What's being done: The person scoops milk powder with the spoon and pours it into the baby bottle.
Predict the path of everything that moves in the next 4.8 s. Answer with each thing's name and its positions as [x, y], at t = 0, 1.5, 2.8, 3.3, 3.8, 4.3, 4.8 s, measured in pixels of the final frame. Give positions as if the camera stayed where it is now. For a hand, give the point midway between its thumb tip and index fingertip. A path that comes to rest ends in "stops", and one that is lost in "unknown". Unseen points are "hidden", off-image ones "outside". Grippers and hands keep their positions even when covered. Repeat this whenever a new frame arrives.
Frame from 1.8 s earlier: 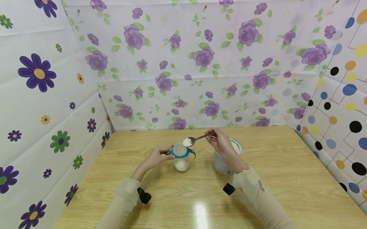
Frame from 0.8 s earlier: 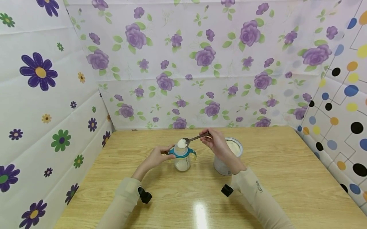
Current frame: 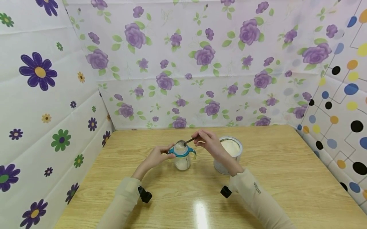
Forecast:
dark brown spoon: [188, 141] [191, 140] [200, 135] [202, 136] [205, 135] [209, 135] [210, 136]
right hand: [193, 133] [198, 129] [212, 126] [215, 126] [218, 126] [221, 125] [222, 125]

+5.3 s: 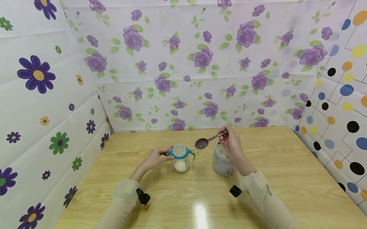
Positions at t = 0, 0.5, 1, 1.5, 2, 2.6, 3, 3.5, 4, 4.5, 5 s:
dark brown spoon: [210, 139] [212, 140] [215, 140] [217, 140] [222, 139] [227, 139] [229, 139] [231, 139] [225, 144] stops
right hand: [221, 127] [222, 128] [225, 129] [227, 127] [232, 126] [236, 124] [238, 123] [232, 125] [220, 134] [219, 135] [226, 129]

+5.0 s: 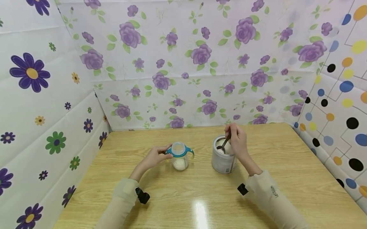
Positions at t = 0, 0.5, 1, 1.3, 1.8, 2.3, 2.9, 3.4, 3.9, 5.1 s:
dark brown spoon: [225, 142] [229, 140] [232, 136] [231, 134] [228, 132] [224, 132] [221, 132] [215, 132] [213, 132] [205, 135]
right hand: [225, 127] [235, 125] [241, 123] [242, 123] [239, 123] [236, 123] [231, 123] [227, 124] [225, 124] [217, 126]

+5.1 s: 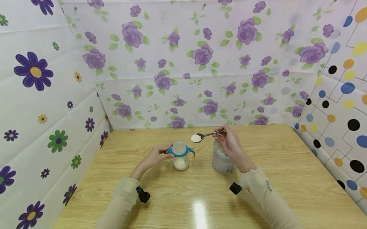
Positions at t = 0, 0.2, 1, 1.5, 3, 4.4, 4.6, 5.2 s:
dark brown spoon: [206, 135] [205, 135] [199, 137] [194, 138] [187, 142] [204, 134] [206, 135] [213, 133]
right hand: [218, 126] [217, 127] [210, 129] [204, 129] [191, 137] [217, 125] [219, 125] [226, 123]

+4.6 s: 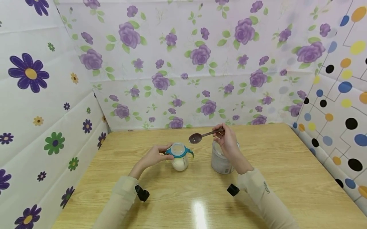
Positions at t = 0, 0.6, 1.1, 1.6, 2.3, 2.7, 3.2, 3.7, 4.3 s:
dark brown spoon: [205, 135] [211, 133] [213, 134] [214, 134] [220, 134] [224, 134] [229, 135] [227, 140] [222, 145]
right hand: [217, 125] [224, 123] [224, 124] [226, 124] [231, 124] [234, 123] [237, 123] [225, 132] [224, 132]

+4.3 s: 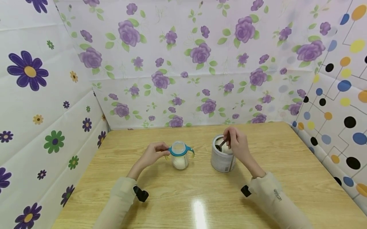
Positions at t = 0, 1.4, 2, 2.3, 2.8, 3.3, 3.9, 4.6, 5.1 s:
dark brown spoon: [222, 143] [227, 135] [221, 136] [219, 136] [213, 137] [210, 137] [205, 137] [200, 137] [194, 136]
right hand: [224, 131] [238, 123] [232, 123] [230, 124] [224, 124] [219, 124] [215, 125] [209, 125] [203, 126]

